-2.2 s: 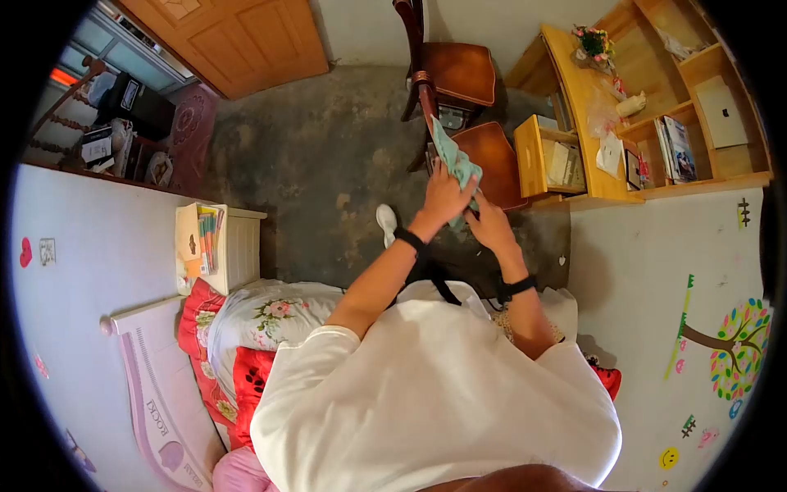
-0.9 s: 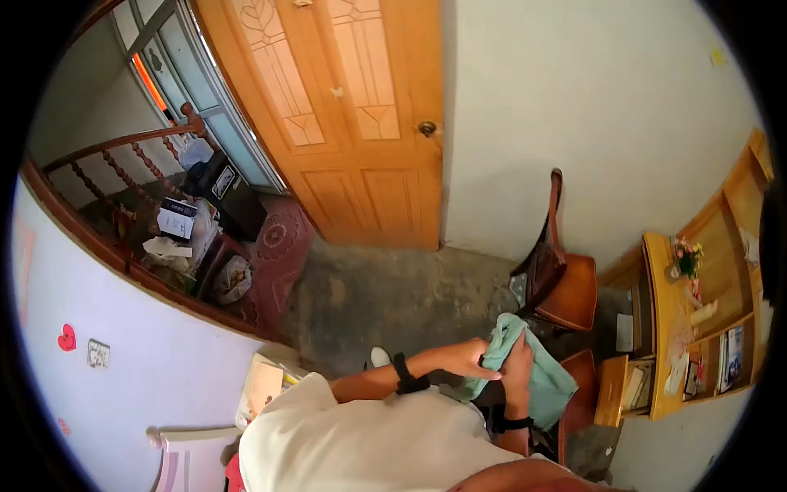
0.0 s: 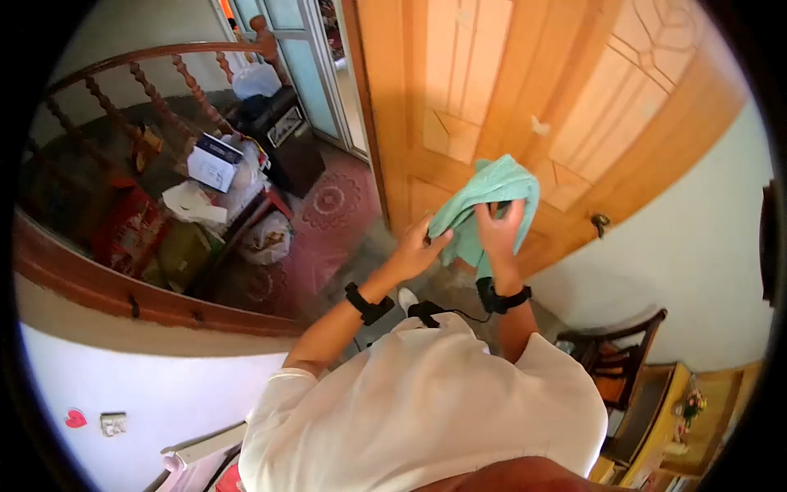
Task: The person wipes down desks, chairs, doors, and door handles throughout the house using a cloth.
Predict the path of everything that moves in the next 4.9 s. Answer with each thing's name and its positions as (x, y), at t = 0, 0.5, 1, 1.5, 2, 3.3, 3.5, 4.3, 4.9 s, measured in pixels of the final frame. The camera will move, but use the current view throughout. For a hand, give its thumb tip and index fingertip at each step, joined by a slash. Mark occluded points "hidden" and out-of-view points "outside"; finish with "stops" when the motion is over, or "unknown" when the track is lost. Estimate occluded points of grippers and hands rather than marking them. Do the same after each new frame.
green cleaning cloth: (489, 197) (390, 71) (378, 52) (355, 56) (346, 26) (330, 37) (319, 16) (300, 6) (308, 19)
left hand: (453, 236)/(450, 218) (344, 66)/(337, 56) (378, 71)/(373, 46) (340, 63)/(343, 50) (339, 20)/(331, 9) (342, 22)/(345, 18) (336, 3)/outside outside outside
right hand: (474, 196)/(494, 181) (405, 89)/(408, 86) (374, 50)/(375, 53) (364, 54)/(362, 56) (366, 27)/(366, 29) (326, 50)/(339, 45) (310, 27)/(329, 22) (294, 13)/(294, 6) (299, 24)/(302, 18)

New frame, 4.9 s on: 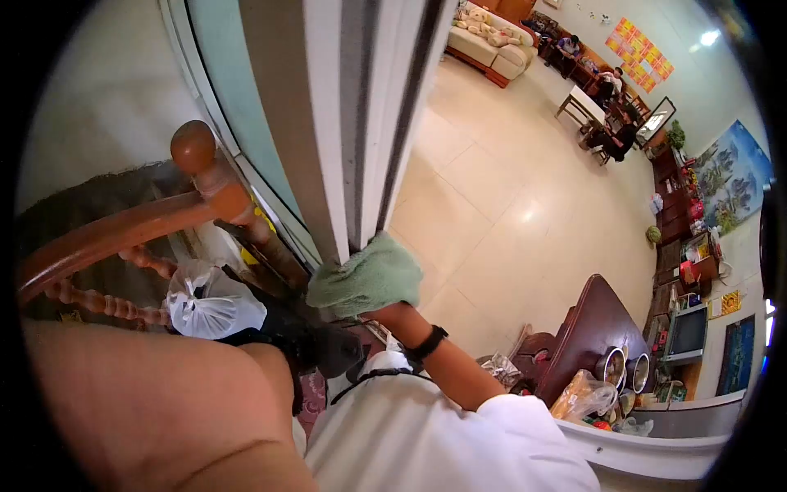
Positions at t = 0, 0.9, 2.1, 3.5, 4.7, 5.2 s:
green cleaning cloth: (366, 277) (383, 236) (400, 205) (468, 119) (367, 63) (353, 37)
left hand: outside (383, 335)/(382, 303) (407, 274)/(376, 261) (494, 101)/(496, 94) (342, 68)/(345, 70) (347, 23)/(345, 27)
right hand: (336, 294)/(343, 252) (369, 255)/(365, 231) (397, 245)/(384, 204) (483, 136)/(477, 134) (385, 56)/(382, 61) (366, 39)/(367, 46)

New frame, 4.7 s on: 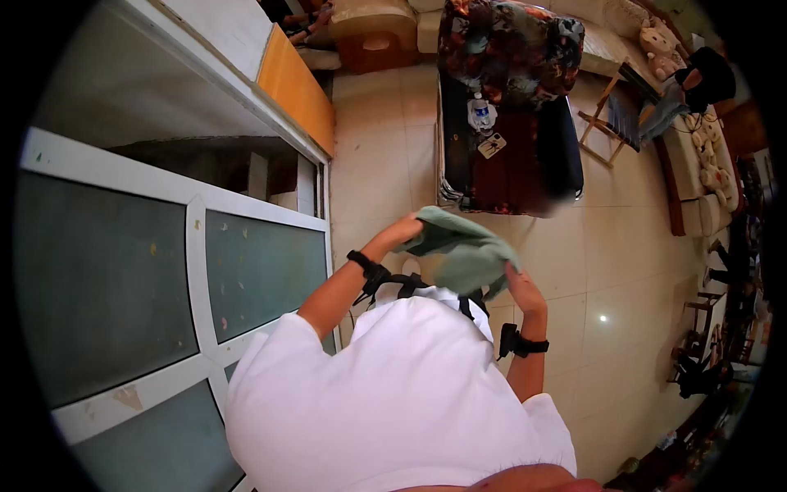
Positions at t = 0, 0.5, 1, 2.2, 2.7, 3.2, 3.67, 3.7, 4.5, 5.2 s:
green cleaning cloth: (467, 248) (499, 148) (470, 64) outside (500, 1) (485, 2) (465, 5) (463, 7) (453, 7) outside
left hand: (426, 220)/(436, 219) (492, 127)/(493, 118) (469, 51)/(465, 46) (466, 1)/outside outside (467, 0)/outside (457, 3)/outside (455, 5)/outside (443, 9)/(442, 5) (457, 9)/outside
right hand: (498, 274)/(491, 269) (528, 157)/(524, 164) (473, 79)/(470, 64) outside outside outside outside (472, 1)/(478, 1) outside/(472, 3) (471, 12)/(477, 13)

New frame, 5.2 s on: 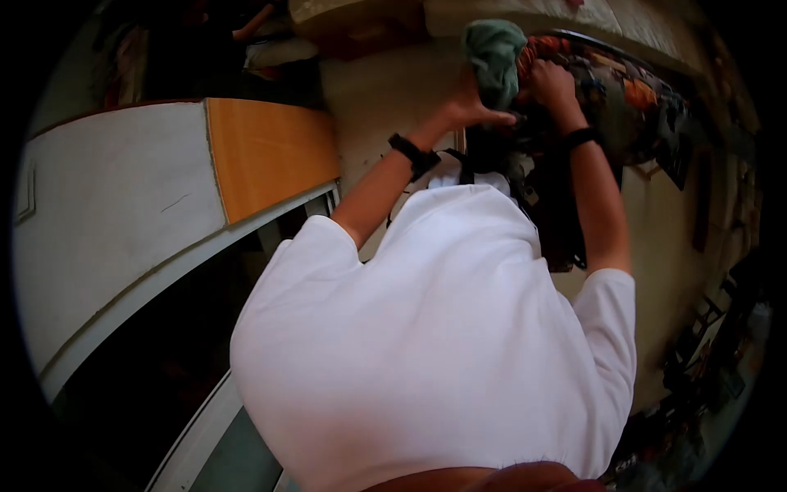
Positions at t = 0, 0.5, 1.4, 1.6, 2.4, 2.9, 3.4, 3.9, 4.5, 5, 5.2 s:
green cleaning cloth: (494, 57) (523, 73) (480, 75) (456, 88) (475, 125) (523, 65) (477, 88) (621, 127) (656, 110) stops
left hand: (511, 122)/(499, 61) (512, 90)/(507, 69) (486, 84)/(478, 70) (458, 98)/(444, 85) (477, 131)/(469, 110) (529, 77)/(522, 53) (489, 103)/(483, 90) (618, 150)/(616, 131) (558, 62)/(552, 40) stops
right hand: (531, 73)/(539, 69) (563, 77)/(570, 63) (561, 72)/(566, 77) (557, 67)/(561, 72) (553, 58)/(560, 67) (552, 60)/(560, 68) (551, 56)/(557, 64) (656, 137)/(658, 132) (659, 120)/(667, 106) (660, 123)/(670, 112) (666, 119)/(677, 113)

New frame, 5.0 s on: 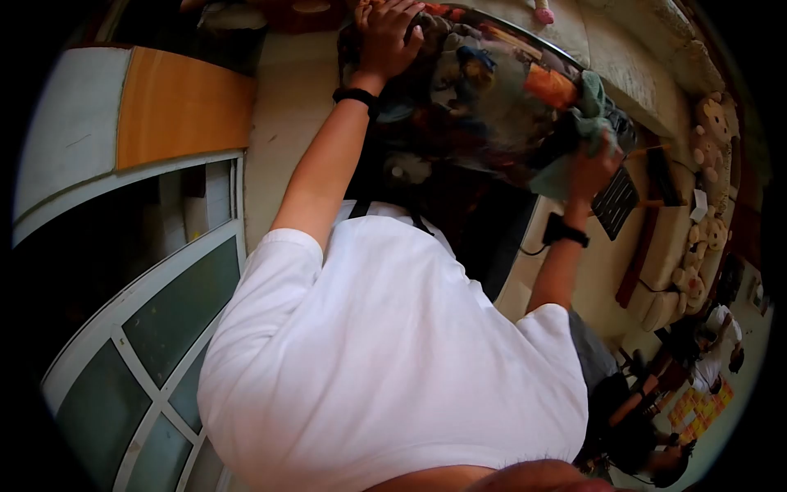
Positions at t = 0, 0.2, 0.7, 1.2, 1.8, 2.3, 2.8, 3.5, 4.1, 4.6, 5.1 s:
green cleaning cloth: (588, 123) (590, 125) (561, 153) (578, 108) (551, 128) (503, 115) (436, 120) (358, 139) (359, 143) (360, 139) (354, 163)
left hand: (421, 24)/(423, 3) (424, 29)/(427, 7) (423, 32)/(424, 8) (427, 38)/(427, 15) (423, 39)/(426, 19) (408, 45)/(413, 32) (399, 171)/(412, 144) (354, 147)/(358, 137) (354, 155)/(356, 151) (351, 152)/(351, 144) (341, 164)/(341, 156)
right hand: (585, 137)/(602, 125) (596, 135)/(614, 130) (548, 176)/(566, 175) (550, 121)/(570, 121) (559, 134)/(577, 134) (468, 135)/(491, 127) (407, 141)/(435, 119) (355, 163)/(366, 149) (364, 166)/(373, 153) (367, 157)/(374, 146) (354, 181)/(359, 163)

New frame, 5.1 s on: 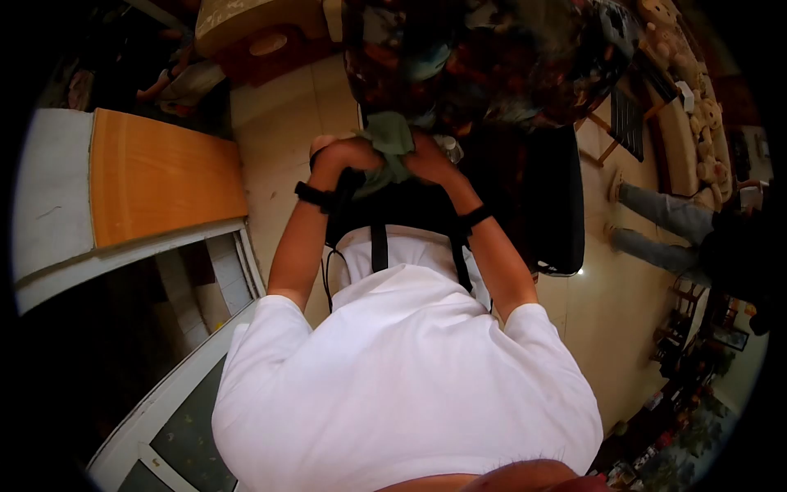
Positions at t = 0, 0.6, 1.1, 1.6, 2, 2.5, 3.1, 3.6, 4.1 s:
green cleaning cloth: (387, 145) outside (515, 41) (431, 39) (369, 120) (452, 155) (591, 203) (594, 176) (592, 180)
left hand: (371, 156)/(365, 150) outside outside (391, 20)/outside (376, 137)/(375, 126) (453, 170)/(459, 155) (578, 220)/(598, 210) (582, 175)/(596, 167) (580, 196)/(591, 186)
right hand: (399, 159)/(395, 139) outside (509, 71)/(527, 44) (441, 30)/(462, 4) (381, 144)/(381, 118) (455, 161)/(465, 148) (579, 211)/(602, 203) (585, 219)/(591, 223) (583, 221)/(587, 224)

